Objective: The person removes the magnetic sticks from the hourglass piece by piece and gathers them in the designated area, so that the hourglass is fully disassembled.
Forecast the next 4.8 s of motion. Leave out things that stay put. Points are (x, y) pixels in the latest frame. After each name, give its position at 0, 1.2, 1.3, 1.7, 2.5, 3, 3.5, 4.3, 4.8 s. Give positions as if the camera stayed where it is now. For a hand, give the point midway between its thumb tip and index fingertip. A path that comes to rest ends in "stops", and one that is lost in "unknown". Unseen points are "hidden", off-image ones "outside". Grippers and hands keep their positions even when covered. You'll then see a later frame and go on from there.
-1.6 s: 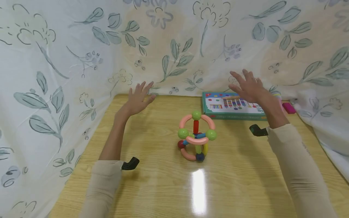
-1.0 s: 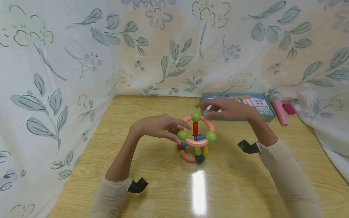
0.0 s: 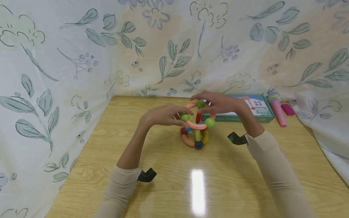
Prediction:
green magnetic ball: (185, 116) (184, 117) (184, 117) (184, 119) (182, 118) (175, 109) (142, 94) (121, 99) (122, 97)
left hand: (191, 121) (188, 124) (187, 124) (187, 125) (187, 123) (182, 111) (145, 95) (121, 98) (122, 98)

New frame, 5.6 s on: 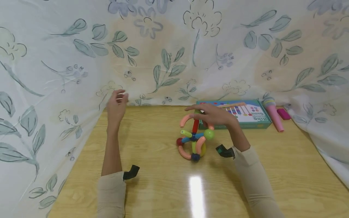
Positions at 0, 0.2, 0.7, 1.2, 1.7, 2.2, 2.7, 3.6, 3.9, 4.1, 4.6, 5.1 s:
curved pink magnetic stick: (185, 119) (185, 119) (189, 120) (188, 117) (185, 117) (177, 113) (147, 110) (111, 121) stops
left hand: (128, 93) (170, 104) (190, 122) (189, 124) (185, 123) (178, 121) (148, 113) (110, 122) (119, 111) (136, 107) (195, 151) (193, 150)

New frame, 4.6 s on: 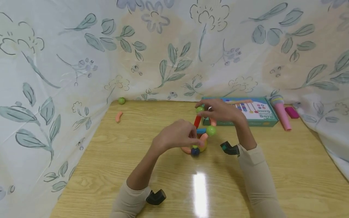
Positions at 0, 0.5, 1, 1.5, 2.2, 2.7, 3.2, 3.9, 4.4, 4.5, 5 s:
curved pink magnetic stick: (203, 139) (200, 136) (197, 128) (197, 129) (182, 114) (148, 105) (126, 111) (121, 114) (121, 114) stops
left hand: (198, 145) (196, 144) (198, 131) (199, 131) (185, 115) (149, 109) (126, 114) (120, 113) (118, 113) (120, 110) (188, 107)

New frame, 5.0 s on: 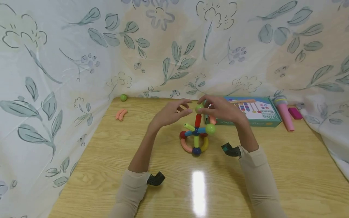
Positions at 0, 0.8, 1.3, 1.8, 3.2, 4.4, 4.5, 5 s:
green magnetic ball: (200, 108) (195, 108) (194, 109) (192, 109) (131, 95) hidden hidden (127, 103)
curved pink magnetic stick: (212, 120) (210, 118) (204, 112) (203, 112) stops
left hand: (192, 106) (203, 108) (201, 112) (199, 111) (132, 95) (134, 92) (147, 92) (200, 113)
right hand: (199, 108) (202, 109) (200, 114) (199, 114) (199, 114) (199, 115) (198, 115) (200, 110)

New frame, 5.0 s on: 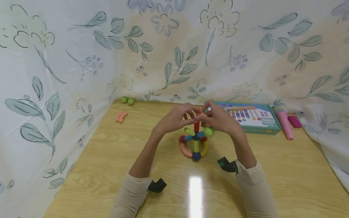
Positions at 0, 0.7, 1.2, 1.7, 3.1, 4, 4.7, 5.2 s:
green magnetic ball: (209, 131) (210, 132) (208, 135) (208, 134) (208, 131) (200, 129) stops
curved pink magnetic stick: (202, 117) (206, 118) (201, 113) (173, 105) (129, 116) (125, 118) stops
left hand: (201, 117) (203, 117) (198, 112) (168, 110) (133, 114) (194, 135) (197, 135) (197, 135)
right hand: (201, 115) (212, 137) (211, 142) (210, 142) (208, 136) (199, 132) stops

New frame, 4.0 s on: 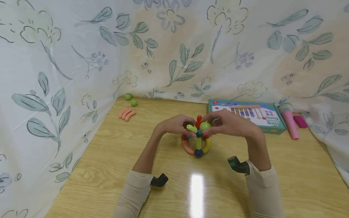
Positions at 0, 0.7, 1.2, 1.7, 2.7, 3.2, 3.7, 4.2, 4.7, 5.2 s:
green magnetic ball: (205, 127) (203, 128) (204, 127) (203, 127) (204, 126) (202, 125) (175, 112) (140, 111) (137, 109) (139, 104)
left hand: (198, 133) (201, 133) (201, 133) (200, 131) (209, 131) (207, 128) (179, 114) (141, 112) (137, 108) (141, 103)

